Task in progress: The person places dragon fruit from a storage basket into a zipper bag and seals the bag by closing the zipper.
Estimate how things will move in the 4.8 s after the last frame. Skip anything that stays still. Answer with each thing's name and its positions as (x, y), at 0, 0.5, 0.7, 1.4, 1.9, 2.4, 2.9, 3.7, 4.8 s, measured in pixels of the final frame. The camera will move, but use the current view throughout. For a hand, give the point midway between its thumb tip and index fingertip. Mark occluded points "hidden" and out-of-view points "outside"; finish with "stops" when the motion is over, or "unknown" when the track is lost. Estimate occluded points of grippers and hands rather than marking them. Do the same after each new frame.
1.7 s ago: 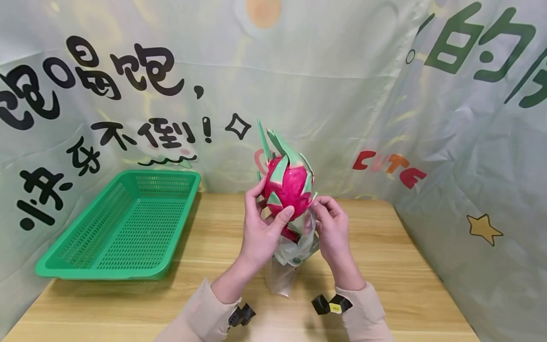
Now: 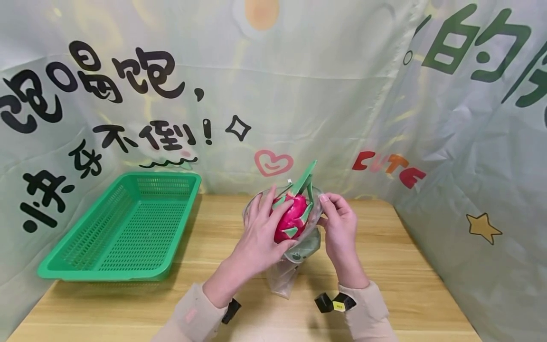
pink dragon fruit: (291, 216) (289, 218) (287, 219) (287, 223) (288, 227) (286, 235) (281, 242) (302, 255) (303, 236)
clear plastic zipper bag: (293, 247) (294, 246) (293, 243) (291, 242) (291, 236) (291, 232) (282, 237) (299, 241) (290, 235)
left hand: (299, 223) (295, 221) (284, 212) (274, 211) (268, 202) (256, 198) (250, 197) (294, 223) (277, 184)
right hand: (326, 198) (325, 198) (326, 197) (326, 198) (332, 195) (339, 195) (335, 197) (330, 198) (315, 189)

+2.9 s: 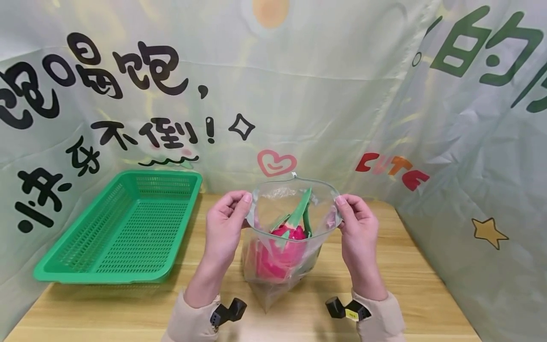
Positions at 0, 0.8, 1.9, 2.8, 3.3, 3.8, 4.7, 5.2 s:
pink dragon fruit: (288, 245) (309, 259) (308, 238) (293, 234) (290, 236) stops
clear plastic zipper bag: (289, 240) (306, 244) (295, 237) (285, 240) (282, 243) (282, 246) stops
pink dragon fruit: (269, 263) (271, 271) (270, 263) (269, 273) (267, 274) (268, 276) stops
left hand: (257, 200) (301, 227) (283, 185) (281, 194) (285, 197) stops
right hand: (343, 200) (337, 200) (321, 191) (315, 190) (305, 185) (296, 194) (293, 196) (292, 197)

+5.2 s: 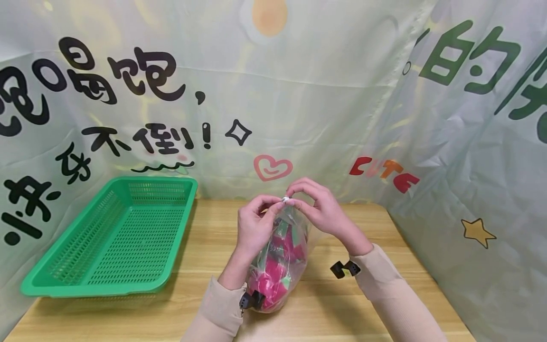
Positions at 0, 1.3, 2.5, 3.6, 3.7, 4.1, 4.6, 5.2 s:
clear plastic zipper bag: (282, 252) (280, 252) (280, 253) (280, 253) (280, 253) (278, 253) (279, 257) (277, 265)
left hand: (288, 203) (284, 201) (278, 201) (276, 200) (276, 200) (277, 200) (282, 201) (299, 207)
right hand: (291, 201) (300, 200) (317, 207) (333, 217) (334, 218) (334, 218) (315, 224) (296, 223)

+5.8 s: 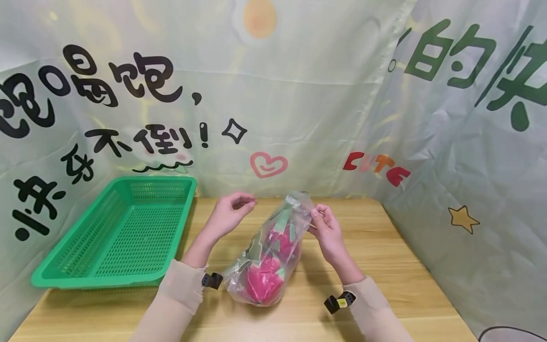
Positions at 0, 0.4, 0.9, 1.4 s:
clear plastic zipper bag: (272, 252) (275, 253) (281, 253) (283, 251)
pink dragon fruit: (264, 279) (266, 280) (276, 285) (287, 286)
left hand: (260, 202) (266, 225) (272, 230) (266, 221)
right hand: (317, 211) (326, 215) (332, 214) (323, 213)

